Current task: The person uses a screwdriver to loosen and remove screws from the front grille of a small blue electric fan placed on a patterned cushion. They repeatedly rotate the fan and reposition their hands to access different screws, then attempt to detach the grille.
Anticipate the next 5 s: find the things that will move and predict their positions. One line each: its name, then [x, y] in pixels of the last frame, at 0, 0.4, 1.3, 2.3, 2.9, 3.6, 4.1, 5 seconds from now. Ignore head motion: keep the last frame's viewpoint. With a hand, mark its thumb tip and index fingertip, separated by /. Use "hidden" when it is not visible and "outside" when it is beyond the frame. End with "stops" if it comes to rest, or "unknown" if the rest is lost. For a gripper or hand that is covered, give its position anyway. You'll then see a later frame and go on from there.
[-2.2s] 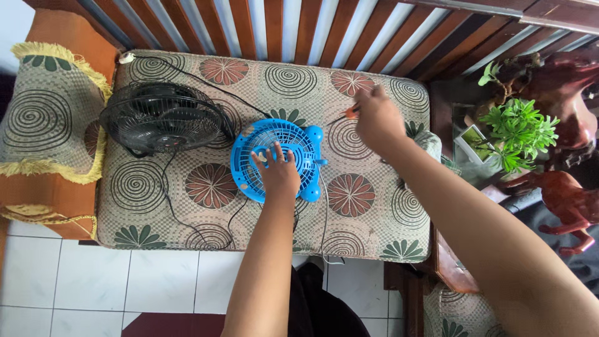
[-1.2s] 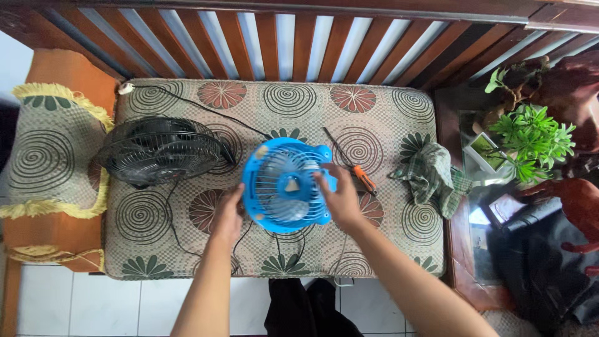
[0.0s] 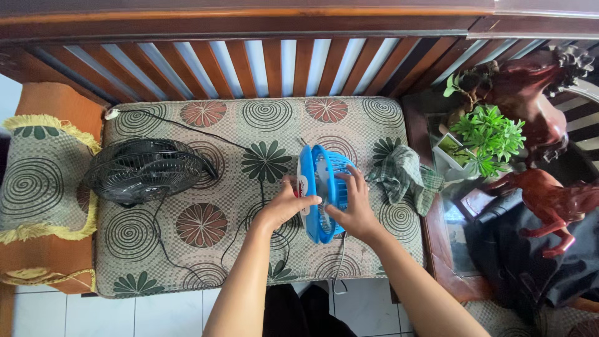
small blue electric fan: [326, 194] [320, 195] [323, 191] [298, 164] [299, 159] [296, 157] [308, 151] [289, 149]
left hand: [317, 200]/[299, 179] [306, 201]/[291, 180] [326, 229]/[309, 200] [300, 214]/[280, 191] [300, 204]/[277, 189] [294, 201]/[277, 194] [284, 187]/[272, 168] [290, 177]/[265, 127]
right hand: [326, 211]/[338, 175] [327, 209]/[336, 177] [323, 204]/[331, 168] [326, 193]/[329, 187] [296, 213]/[307, 203] [295, 210]/[304, 202] [354, 180]/[342, 180] [314, 140]/[314, 142]

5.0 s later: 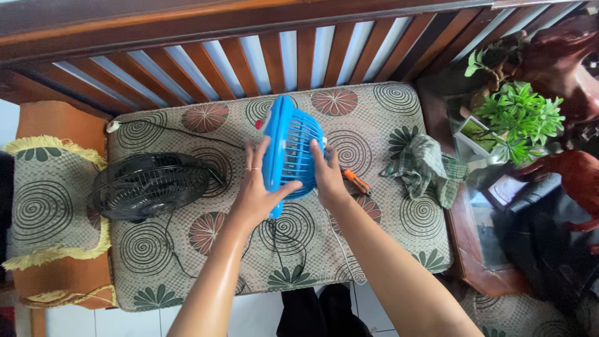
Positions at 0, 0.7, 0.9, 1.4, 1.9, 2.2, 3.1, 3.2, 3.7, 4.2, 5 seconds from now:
small blue electric fan: [290, 154] [262, 169] [261, 172] [254, 175] [254, 172] [256, 170] [250, 173] stops
orange-handled screwdriver: [348, 174] [348, 174] [350, 177] [360, 189] [372, 226] [342, 254] [304, 258] [303, 257] [308, 248] [307, 251] [300, 235]
left hand: [292, 187]/[262, 136] [225, 174]/[214, 157] [222, 179]/[211, 163] [215, 183]/[201, 172] [264, 190]/[198, 169] [270, 191]/[210, 164] [262, 188]/[213, 164] [262, 185]/[216, 164] [264, 188]/[235, 167] [263, 192]/[236, 171] [262, 193]/[235, 172]
right hand: [316, 143]/[317, 143] [330, 170]/[342, 159] [347, 201]/[358, 178] [372, 214]/[373, 201] [390, 243]/[385, 237] [350, 271]/[356, 263] [311, 270]/[318, 263] [311, 267]/[319, 261] [318, 258]/[323, 251] [314, 262]/[320, 251] [314, 242]/[312, 233]

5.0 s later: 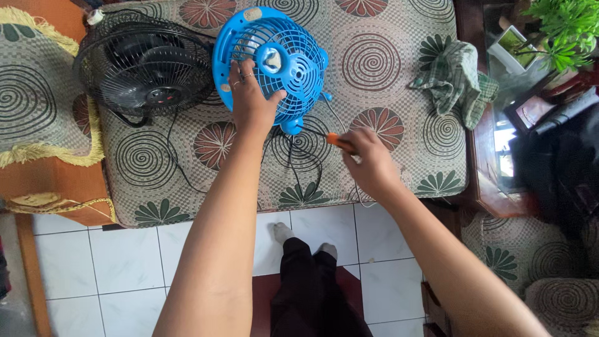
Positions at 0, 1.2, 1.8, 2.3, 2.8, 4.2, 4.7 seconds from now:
orange-handled screwdriver: [332, 139] [334, 139] [338, 144] [330, 140] [326, 144] [318, 147] [312, 150]
right hand: [347, 149]/[345, 137] [348, 137]/[357, 113] [348, 143]/[356, 137] [352, 146]/[347, 127] [356, 139]/[366, 137] [342, 145]/[355, 137] [347, 133]/[351, 139]

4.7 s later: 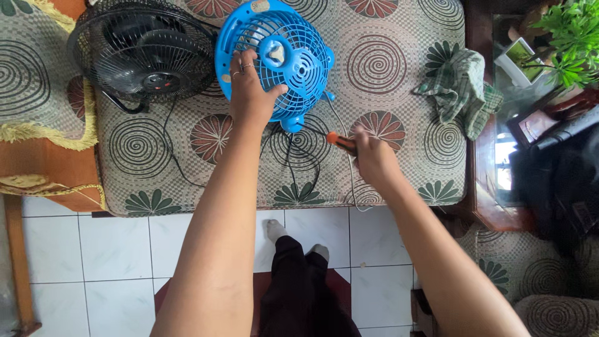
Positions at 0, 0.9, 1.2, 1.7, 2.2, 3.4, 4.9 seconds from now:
small blue electric fan: [273, 62] [270, 57] [279, 50] [286, 54] [345, 7] outside [368, 18]
orange-handled screwdriver: [332, 138] hidden [408, 80] [396, 2] stops
left hand: [285, 88]/[256, 53] [282, 83]/[238, 41] [220, 76]/[223, 84] [225, 72]/[243, 77] [319, 15]/[305, 16] [363, 21]/outside outside
right hand: [352, 129]/[354, 136] [403, 130]/[397, 122] [428, 117]/[425, 120] [412, 93]/[421, 92] [326, 35]/outside [369, 10]/outside [365, 48]/outside

